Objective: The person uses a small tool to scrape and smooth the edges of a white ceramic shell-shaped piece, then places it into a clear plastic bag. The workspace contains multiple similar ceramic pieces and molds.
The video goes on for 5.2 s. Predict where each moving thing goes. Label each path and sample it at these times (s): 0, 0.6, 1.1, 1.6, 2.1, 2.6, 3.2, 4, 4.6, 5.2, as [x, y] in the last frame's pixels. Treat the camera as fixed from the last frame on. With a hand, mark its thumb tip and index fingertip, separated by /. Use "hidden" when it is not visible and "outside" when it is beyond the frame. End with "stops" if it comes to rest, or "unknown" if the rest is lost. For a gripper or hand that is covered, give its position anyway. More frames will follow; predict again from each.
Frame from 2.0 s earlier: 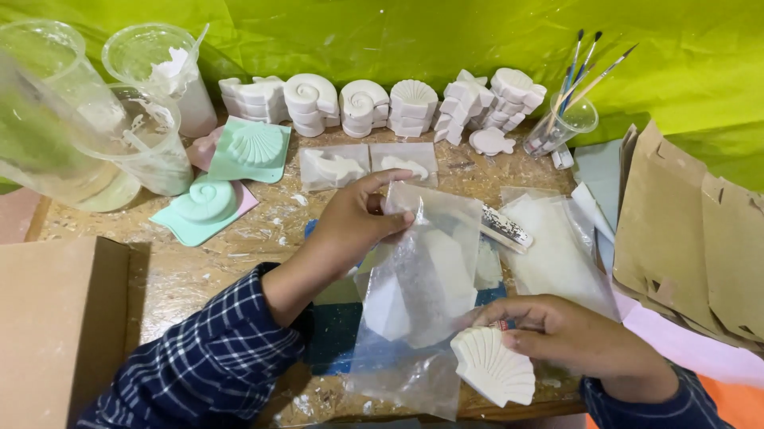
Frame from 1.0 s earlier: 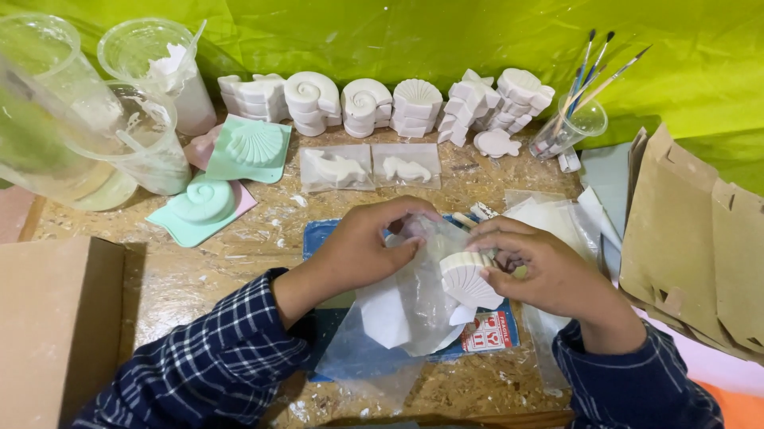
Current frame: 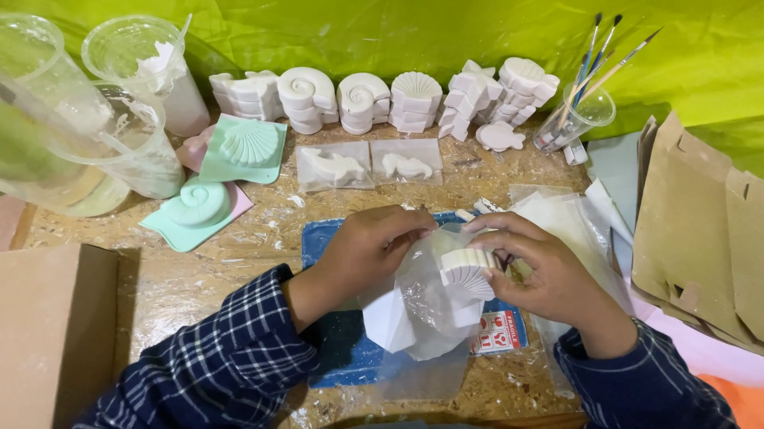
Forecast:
white ceramic scallop shell: [469, 274] [470, 290] [518, 271] [480, 250] [471, 254] [462, 247] [472, 227] [463, 233] [472, 226] [468, 239]
clear plastic bag: [430, 307] [416, 314] [421, 320] [419, 330] [407, 325] [410, 317] [436, 308] [427, 324] [455, 319] [450, 308]
left hand: [427, 233]/[442, 221] [431, 241]/[430, 237] [427, 253]/[426, 260] [442, 266]/[444, 267] [439, 260]/[451, 235] [451, 272]/[450, 203] [432, 224]/[432, 210] [428, 220]/[444, 218] [428, 226]/[430, 233] [421, 222]/[425, 237]
right hand: [486, 273]/[470, 245] [485, 285]/[462, 260] [541, 257]/[517, 236] [504, 255]/[490, 226] [494, 257]/[476, 230] [486, 239]/[480, 212] [478, 242]/[480, 195] [483, 242]/[473, 209] [498, 227]/[487, 201] [492, 232]/[470, 210]

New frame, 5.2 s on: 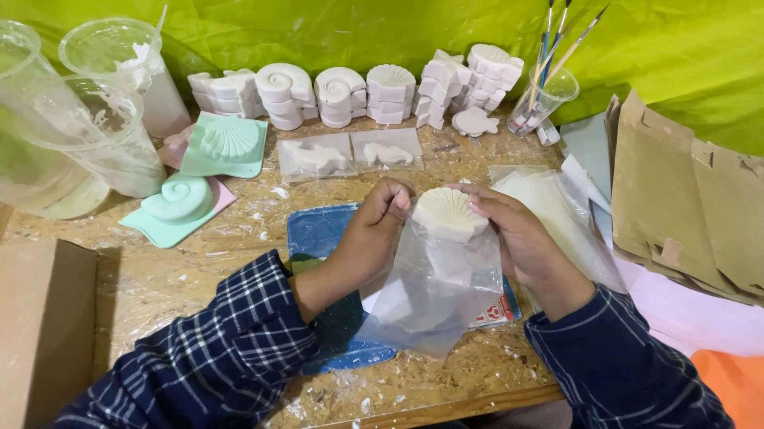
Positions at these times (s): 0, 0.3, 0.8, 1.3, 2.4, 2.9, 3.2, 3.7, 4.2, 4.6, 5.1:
white ceramic scallop shell: [449, 214] [445, 237] [427, 207] [433, 246] [436, 228] [434, 270] [442, 219] [443, 221] [436, 217] [441, 240] [441, 260]
clear plastic bag: [437, 280] [432, 280] [423, 277] [447, 282] [423, 280] [421, 287] [417, 272] [435, 267] [447, 256] [437, 268] [440, 283]
left hand: [400, 192]/[405, 207] [405, 196]/[407, 210] [427, 202]/[426, 175] [439, 226]/[447, 209] [405, 191]/[410, 198] [410, 196]/[412, 205] [453, 217]/[450, 193] [438, 216]/[439, 221] [409, 188]/[427, 202] [424, 208]/[429, 212] [438, 221]/[426, 190]
right hand: [471, 202]/[449, 187] [464, 219]/[441, 207] [476, 198]/[450, 182] [465, 206]/[461, 214] [455, 226]/[436, 198] [450, 256]/[424, 241] [458, 214]/[448, 197] [491, 188]/[480, 205] [457, 212]/[456, 171] [446, 232]/[439, 206] [455, 243]/[440, 231]

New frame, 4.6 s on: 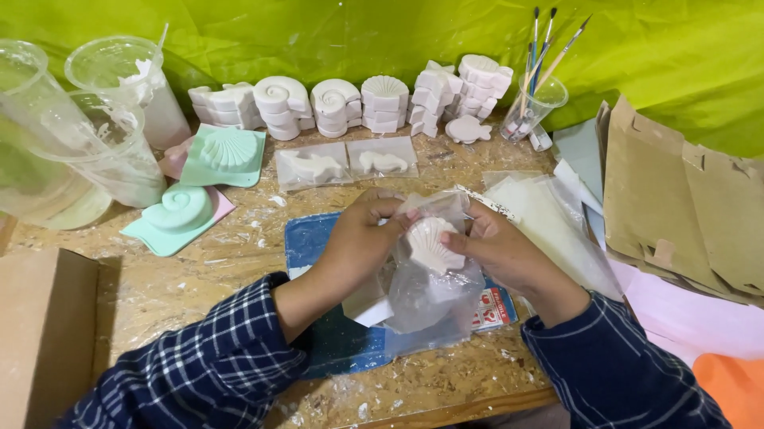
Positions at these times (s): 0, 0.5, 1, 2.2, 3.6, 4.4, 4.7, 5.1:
white ceramic scallop shell: [434, 244] [436, 265] [438, 241] [445, 268] [423, 225] [433, 226] [435, 241] [428, 242]
clear plastic bag: [431, 272] [434, 287] [426, 267] [433, 294] [424, 196] [439, 197] [432, 201] [422, 213]
left hand: [416, 212]/[421, 216] [429, 225]/[417, 194] [408, 201]/[417, 220] [455, 276]/[433, 196] [388, 180]/[406, 188] [418, 206]/[423, 199] [418, 211]/[422, 214] [400, 192]/[410, 201]
right hand: [438, 236]/[432, 210] [449, 247]/[434, 236] [451, 221]/[438, 217] [457, 226]/[454, 218] [439, 225]/[431, 191] [466, 202]/[451, 199] [464, 199]/[440, 191] [438, 226]/[426, 213]

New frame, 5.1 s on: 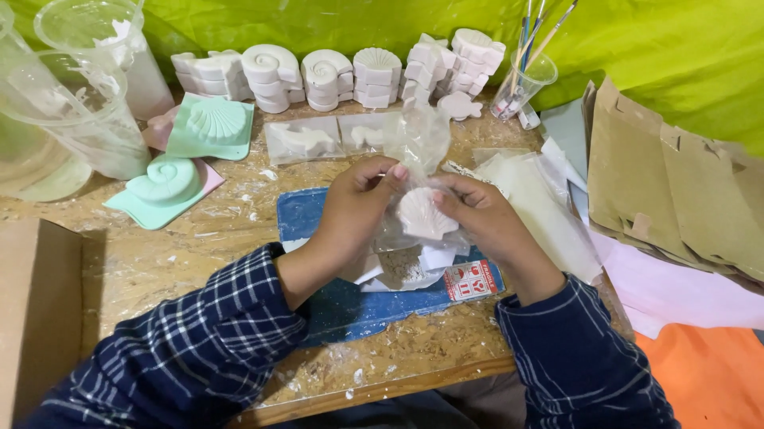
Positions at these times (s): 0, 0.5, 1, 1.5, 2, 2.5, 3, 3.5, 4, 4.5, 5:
white ceramic scallop shell: [426, 213] [428, 208] [395, 242] [386, 236] [385, 230] [407, 246] [412, 245] [418, 197] [409, 171] [398, 187] [404, 186]
clear plastic bag: [420, 185] [459, 143] [458, 186] [454, 195] [422, 169] [414, 188] [423, 203] [466, 108] [419, 141] [419, 131] [427, 142]
left hand: [400, 162]/[409, 172] [429, 220]/[419, 161] [403, 251]/[389, 177] [382, 250]/[371, 195] [376, 236]/[374, 203] [367, 228]/[376, 216] [380, 221]/[388, 220] [394, 125]/[410, 139] [392, 124]/[398, 124] [381, 121]/[391, 121] [407, 163]/[407, 144]
right hand: [435, 198]/[424, 186] [489, 163]/[523, 112] [565, 175]/[557, 175] [520, 135]/[511, 146] [494, 171]/[495, 119] [473, 156]/[488, 159] [484, 161]/[497, 149] [496, 132]/[500, 94] [443, 151]/[447, 142] [442, 142]/[432, 143] [436, 153]/[448, 124]

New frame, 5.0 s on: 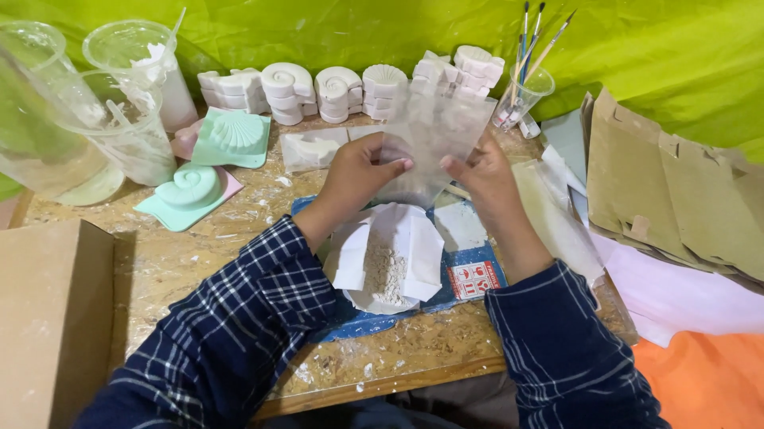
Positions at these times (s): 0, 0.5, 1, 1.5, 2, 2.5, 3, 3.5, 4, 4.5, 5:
clear plastic bag: [430, 145] [429, 148] [427, 153] [427, 145] [419, 160] [416, 175] [418, 169] [416, 171] [419, 170] [414, 177] [419, 196]
left hand: [411, 165]/[411, 148] [414, 180]/[410, 157] [418, 121]/[422, 114] [404, 152]/[398, 127] [388, 143]/[393, 105] [398, 142]/[400, 142] [397, 154]/[403, 145] [395, 145]/[401, 139] [401, 163]/[404, 135] [384, 157]/[383, 121] [417, 197]/[420, 180]
right hand: [438, 155]/[449, 129] [478, 133]/[477, 129] [459, 144]/[457, 140] [467, 147]/[511, 109] [462, 157]/[464, 135] [441, 167]/[438, 154] [431, 167]/[436, 142] [434, 167]/[436, 162] [426, 177]/[432, 161] [438, 175]/[444, 161] [439, 191]/[422, 188]

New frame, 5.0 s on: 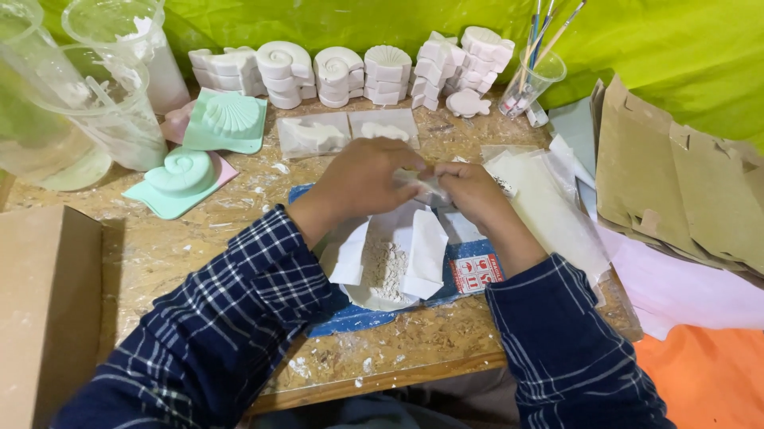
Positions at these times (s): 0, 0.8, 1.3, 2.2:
white ceramic scallop shell: [420, 189] [416, 164] [418, 156] [437, 132]
clear plastic bag: [420, 187] [417, 165] [420, 157] [438, 135]
left hand: [419, 189]/[421, 171] [415, 174]/[416, 134] [404, 169]/[392, 119] [318, 114]/[325, 97]
right hand: [441, 182]/[423, 179] [418, 184]/[425, 144] [428, 167]/[431, 152] [451, 129]/[464, 129]

